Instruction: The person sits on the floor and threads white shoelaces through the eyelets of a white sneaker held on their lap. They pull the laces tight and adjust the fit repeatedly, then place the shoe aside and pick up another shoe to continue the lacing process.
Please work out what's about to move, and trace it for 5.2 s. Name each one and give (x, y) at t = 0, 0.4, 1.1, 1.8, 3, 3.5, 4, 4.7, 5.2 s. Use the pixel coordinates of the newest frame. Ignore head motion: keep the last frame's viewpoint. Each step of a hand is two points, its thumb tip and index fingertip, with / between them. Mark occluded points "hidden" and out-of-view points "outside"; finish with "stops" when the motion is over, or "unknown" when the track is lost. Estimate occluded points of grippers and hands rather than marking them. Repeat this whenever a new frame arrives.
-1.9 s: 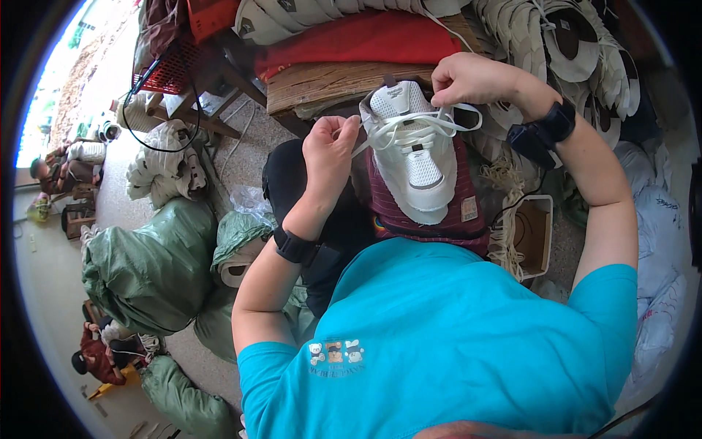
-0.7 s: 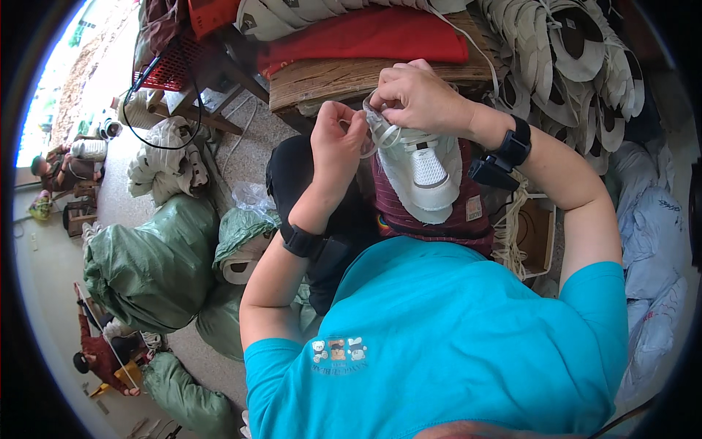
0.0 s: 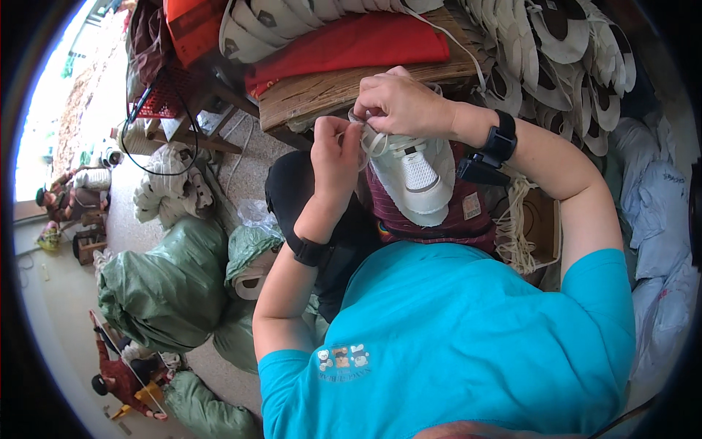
white laced sneaker upper: (412, 165) (408, 156) (414, 154) outside outside outside outside outside outside
white shoelace: (381, 143) (389, 125) (404, 130) hidden hidden hidden hidden hidden hidden
left hand: (357, 123)/(350, 129) (334, 128)/(342, 130) (348, 116)/(363, 100) (268, 11)/(277, 6) (205, 1)/(214, 2) (204, 21)/(200, 13) (255, 20)/outside outside/(183, 7) outside
right hand: (370, 120)/(364, 118) (374, 79)/(376, 78) (435, 70)/(409, 88) unknown

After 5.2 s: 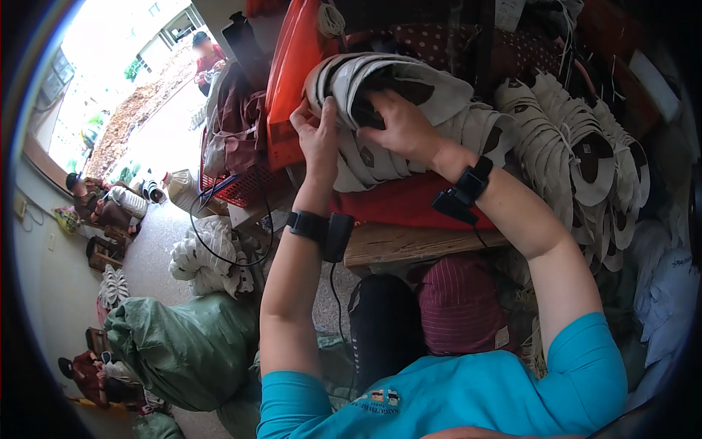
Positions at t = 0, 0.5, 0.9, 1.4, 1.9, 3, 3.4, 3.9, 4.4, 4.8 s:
white laced sneaker upper: (400, 92) (394, 88) (406, 68) (426, 48) (426, 48) hidden hidden hidden hidden hidden
small stack of white sneaker uppers: (342, 88) (333, 97) (347, 90) (351, 105) stops
white sneaker upper with brown collar: hidden hidden (275, 376) (275, 376) (276, 371) (339, 379) (447, 330) (478, 319) (470, 306) (471, 306)
left hand: (328, 102)/(309, 104) (282, 236)/(287, 235) (298, 348)/(302, 348) (318, 378)/(323, 377) (289, 364)/(295, 365) (284, 329)/(302, 323) (370, 256)/(403, 252) (465, 285)/(448, 248) (450, 274)/(436, 249) (448, 286)/(436, 258)
right hand: (363, 129)/(363, 96) (385, 129)/(379, 106) (402, 76)/(395, 60) (464, 89)/(461, 75) (513, 125)/(507, 120) (384, 334)/(354, 300) (472, 297)/(460, 281) (468, 270)/(474, 235) (530, 278)/(529, 284) (533, 311)/(535, 317)

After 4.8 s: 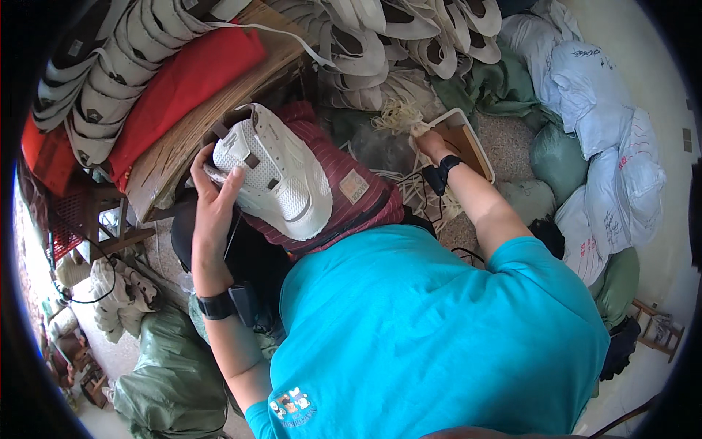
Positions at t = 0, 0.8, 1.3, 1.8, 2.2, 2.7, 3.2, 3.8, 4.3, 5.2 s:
white shoelace: (419, 131) (309, 178) (283, 183) (309, 156) (278, 191) (289, 167) (289, 171) (290, 174) (285, 173) (291, 170)
left hand: (235, 166)/(217, 143) (293, 202)/(281, 144) (282, 198)/(281, 132) (259, 219)/(274, 219) (278, 200)/(286, 205) (270, 199)/(273, 180) (273, 201)/(275, 181) (269, 199)/(276, 182) (279, 200)/(272, 185) (275, 194)/(265, 182)
right hand: (412, 133)/(419, 137) (323, 187)/(315, 179) (304, 181)/(294, 179) (367, 85)/(359, 76) (293, 190)/(284, 189) (294, 167)/(295, 160) (289, 175)/(290, 172) (295, 175)/(297, 169) (289, 178)/(290, 168) (292, 177)/(283, 173)

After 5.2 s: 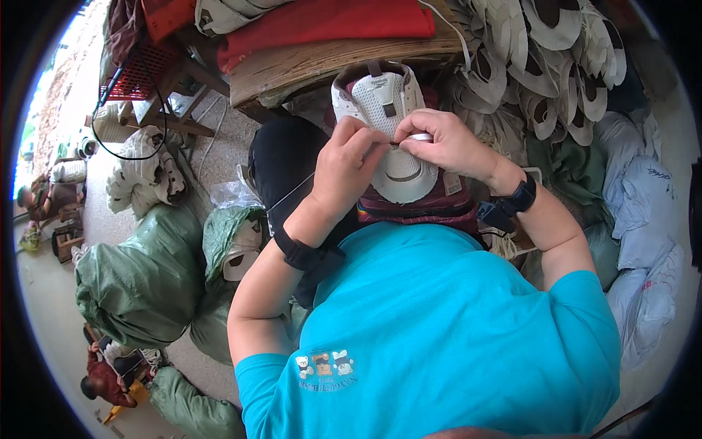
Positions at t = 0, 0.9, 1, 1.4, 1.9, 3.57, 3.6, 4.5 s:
white shoelace: (410, 138) (385, 143) (387, 143) stops
left hand: (384, 150)/(382, 135) (166, 267)/(170, 261) (174, 256)/(179, 245) (329, 169)/(327, 156) (276, 195)/(294, 202) (367, 146)/(362, 156) (366, 147)/(361, 155) (374, 150)/(369, 135)
right hand: (408, 144)/(400, 138) (476, 155)/(476, 150) (484, 155)/(482, 158) (530, 154)/(525, 146) (554, 185)/(550, 180) (413, 137)/(419, 134) (412, 137)/(419, 134) (424, 134)/(409, 114)

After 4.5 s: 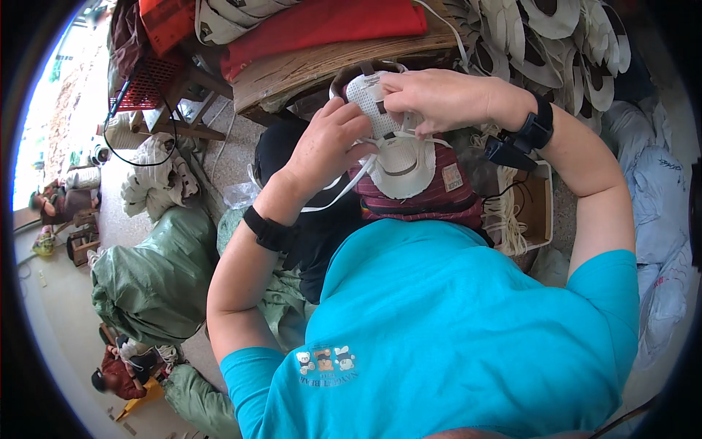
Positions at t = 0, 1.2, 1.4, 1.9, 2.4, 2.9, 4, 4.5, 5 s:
white sneaker upper with brown collar: (389, 132) (386, 132) (387, 136) (374, 142) (366, 120) (379, 131) (385, 131) stops
white shoelace: (388, 138) (380, 135) (383, 135) (371, 139) (439, 124) (364, 120) (379, 132) (339, 82) (324, 90)
left hand: (372, 149)/(367, 135) (358, 83)/(357, 78) (360, 90)/(362, 85) (359, 91)/(358, 68) (389, 159)/(422, 165) (322, 102)/(332, 118) (315, 125)/(330, 142) outside/(222, 1) (179, 46)/(201, 34)
right hand: (422, 132)/(405, 113) (378, 84)/(372, 85) (376, 88)/(369, 74) (368, 84)/(364, 81) outside (412, 129)/(411, 120) (424, 124)/(421, 116) (410, 184)/(401, 178) (380, 95)/(363, 89)

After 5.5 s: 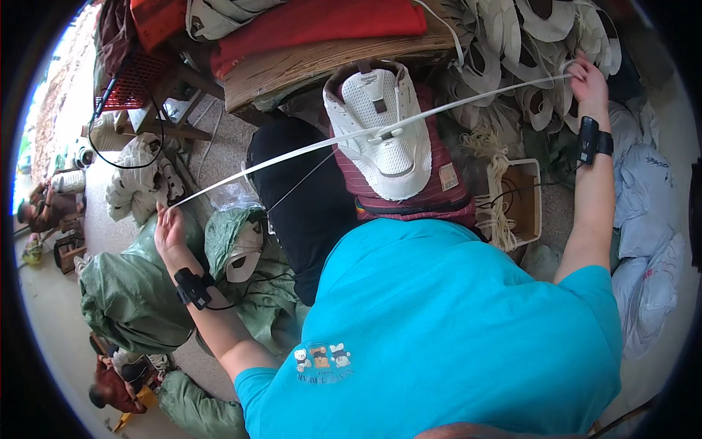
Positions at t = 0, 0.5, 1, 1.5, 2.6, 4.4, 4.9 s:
left hand: (160, 208)/(158, 201) (261, 130)/(273, 123) (358, 137)/(364, 149) (359, 133)/(354, 143) (383, 94)/(384, 104) (352, 121)/(345, 117) (358, 117)/(349, 106)
right hand: (580, 59)/(575, 49) (468, 76)/(462, 63) (413, 121)/(414, 129) (409, 125)/(414, 118) (395, 110)/(405, 107) unknown

